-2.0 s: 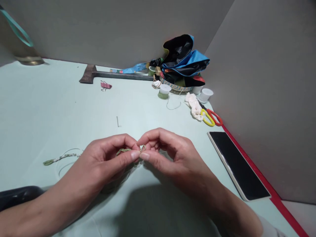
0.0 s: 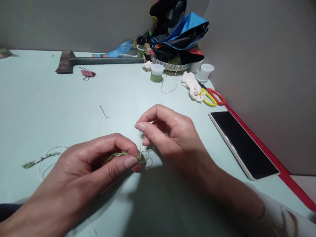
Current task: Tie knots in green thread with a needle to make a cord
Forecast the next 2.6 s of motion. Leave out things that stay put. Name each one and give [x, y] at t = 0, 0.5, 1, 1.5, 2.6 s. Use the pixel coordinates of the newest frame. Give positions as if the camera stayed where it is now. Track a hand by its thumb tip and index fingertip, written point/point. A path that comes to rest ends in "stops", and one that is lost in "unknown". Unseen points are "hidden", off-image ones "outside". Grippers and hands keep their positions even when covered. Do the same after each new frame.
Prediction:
green thread bundle: [127, 158] [130, 162] [116, 155] stops
left hand: [143, 153]/[135, 165] [144, 159]/[131, 171] unknown
right hand: [134, 123]/[140, 132] [127, 127]/[137, 138] [113, 146]/[134, 148] [120, 146]/[141, 156] [130, 142]/[137, 154]

